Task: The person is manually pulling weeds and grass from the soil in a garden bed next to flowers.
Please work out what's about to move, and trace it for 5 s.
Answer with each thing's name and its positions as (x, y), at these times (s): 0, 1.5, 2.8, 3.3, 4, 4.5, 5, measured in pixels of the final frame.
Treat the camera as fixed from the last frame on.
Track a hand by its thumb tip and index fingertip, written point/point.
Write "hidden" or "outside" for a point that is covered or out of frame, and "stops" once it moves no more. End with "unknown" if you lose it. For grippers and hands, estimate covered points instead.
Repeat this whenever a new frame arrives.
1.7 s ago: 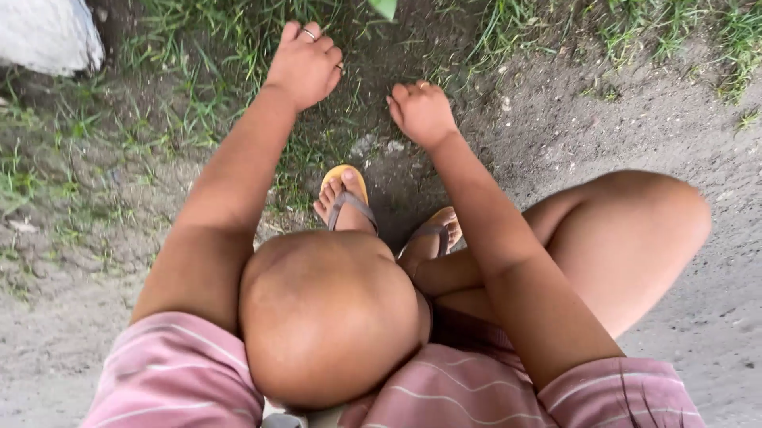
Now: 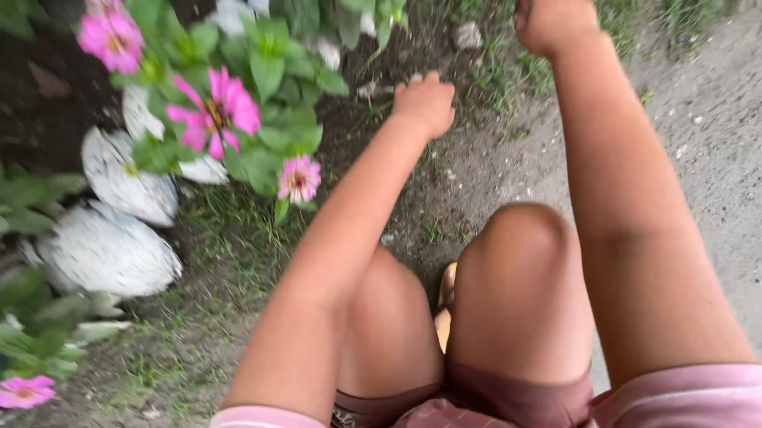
bunch of green grass weeds: hidden hidden (505, 69) (495, 70) (499, 79) (519, 77) (500, 94)
left hand: (439, 114)/(448, 104) (481, 54)/(464, 47) (471, 71)/(463, 83) (495, 97)/(478, 102) (481, 97)/(474, 104) (478, 71)/(470, 85) (490, 80)/(487, 86)

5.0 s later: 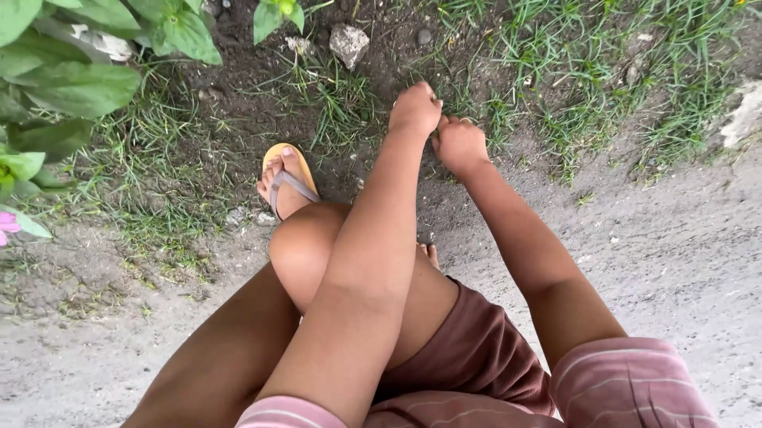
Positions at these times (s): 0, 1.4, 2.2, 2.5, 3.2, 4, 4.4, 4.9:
bunch of green grass weeds: (450, 113) (446, 115) (476, 101) (467, 110) (462, 91) (430, 59) (431, 50) (422, 46)
left hand: (438, 98)/(434, 102) (422, 108)/(410, 113) (445, 97)/(434, 99) (436, 95)/(426, 91) (438, 100)/(427, 102) (412, 63)/(406, 56) (409, 55)/(402, 49) (406, 66)/(393, 39)
right hand: (439, 133)/(444, 127) (434, 132)/(452, 131) (470, 105)/(480, 112) (460, 122)/(472, 125) (454, 102)/(463, 110) (434, 76)/(440, 72) (436, 58)/(450, 51) (431, 58)/(443, 47)

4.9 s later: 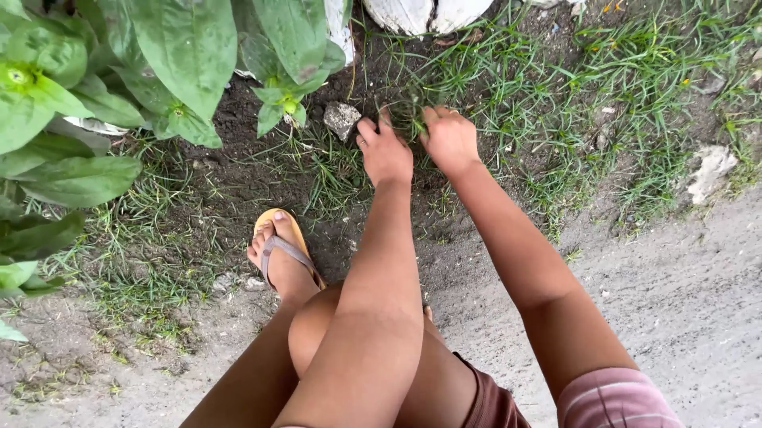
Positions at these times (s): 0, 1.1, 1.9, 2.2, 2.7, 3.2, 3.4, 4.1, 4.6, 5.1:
bunch of green grass weeds: (408, 117) (389, 101) (381, 93) (361, 73) (373, 85) (411, 90) stops
left hand: (395, 135)/(382, 112) (395, 151)/(378, 120) (404, 145)/(381, 123) (396, 160)/(378, 114) (403, 149)/(380, 119) (408, 164)/(385, 123) (409, 164)/(386, 124) (412, 164)/(391, 124) (421, 158)/(391, 125) (420, 163)/(392, 127)
right hand: (418, 127)/(429, 118) (421, 94)/(413, 83) (409, 92)/(393, 76) (394, 53)/(363, 15) (407, 76)/(386, 55) (445, 69)/(445, 58) (451, 78)/(443, 61) (456, 91)/(453, 70) (446, 111)/(452, 107) (457, 97)/(459, 82)

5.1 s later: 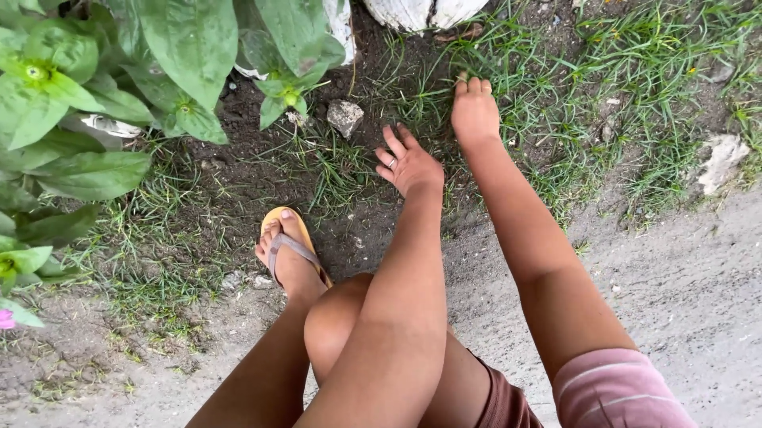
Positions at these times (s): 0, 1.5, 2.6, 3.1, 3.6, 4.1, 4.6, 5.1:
bunch of green grass weeds: (429, 93) (451, 79) (396, 120) (418, 122) (399, 129) (418, 130) (437, 130) (455, 131)
left hand: (426, 162)/(397, 126) (424, 153)/(420, 127) (390, 133)/(379, 123) (397, 128)/(385, 121) (394, 129)/(379, 121) (420, 134)/(422, 121) (422, 137)/(419, 120) (434, 122)/(429, 113)
right hand: (461, 95)/(463, 80) (449, 124)/(461, 92) (389, 101)/(376, 74) (440, 135)/(435, 122) (378, 107)/(399, 70) (466, 78)/(443, 41) (476, 76)/(468, 54) (455, 136)/(465, 133)

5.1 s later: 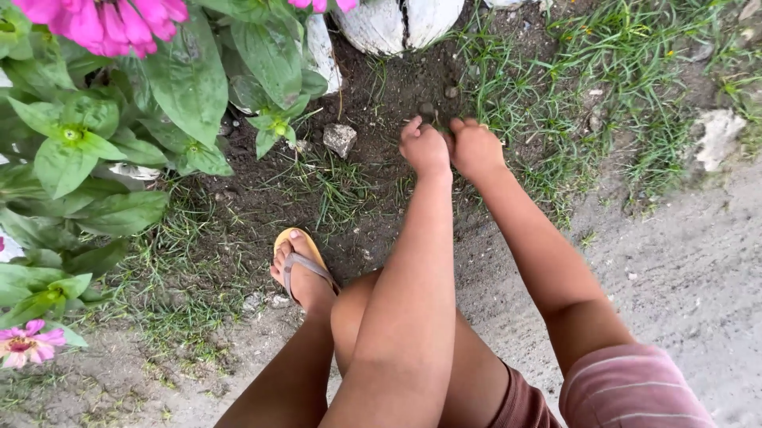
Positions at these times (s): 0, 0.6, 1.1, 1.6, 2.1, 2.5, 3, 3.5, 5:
bunch of green grass weeds: (443, 133) hidden hidden (464, 133) (480, 141) (478, 159) (451, 159) (458, 118) (493, 134)
left hand: (423, 127)/(418, 119) (436, 132)/(426, 122) (443, 132)/(432, 121) (446, 130)/(438, 122) (433, 131)/(426, 122) (423, 92)/(413, 81) (398, 82)/(385, 64) (411, 76)/(401, 60) (480, 99)/(475, 86)
right hand: (446, 138)/(455, 134) (441, 90)/(452, 103) (467, 101)/(485, 97) (459, 148)/(466, 151) (465, 149)/(486, 144) (475, 175)/(477, 160) (450, 171)/(452, 153) (471, 135)/(464, 120) (494, 152)/(499, 152)

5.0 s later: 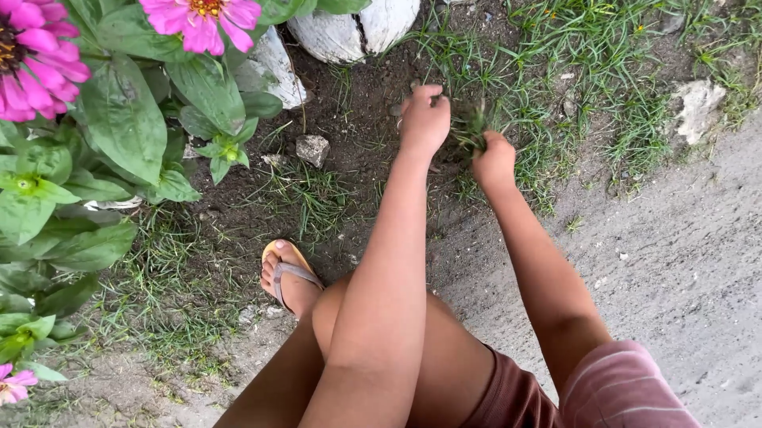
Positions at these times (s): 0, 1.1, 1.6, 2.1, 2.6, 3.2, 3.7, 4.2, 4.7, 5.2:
bunch of green grass weeds: (472, 131) (465, 164) (460, 172) (444, 119) (449, 106) (436, 115) (433, 110) (430, 108) (433, 106) (439, 109)
left hand: (447, 100)/(442, 88) (447, 168)/(449, 149) (457, 175)/(458, 156) (440, 107)/(427, 113) (453, 104)/(442, 93) (427, 99)/(419, 76) (434, 92)/(404, 84) (430, 90)/(401, 86) (438, 91)/(406, 84) (444, 92)/(411, 85)
right hand: (474, 148)/(480, 148) (463, 187)/(468, 177) (451, 208)/(455, 189) (486, 123)/(487, 104) (474, 124)/(484, 133) (471, 166)/(470, 173) (459, 188)/(466, 198) (451, 176)/(457, 162) (465, 176)/(466, 174) (460, 197)/(468, 194)

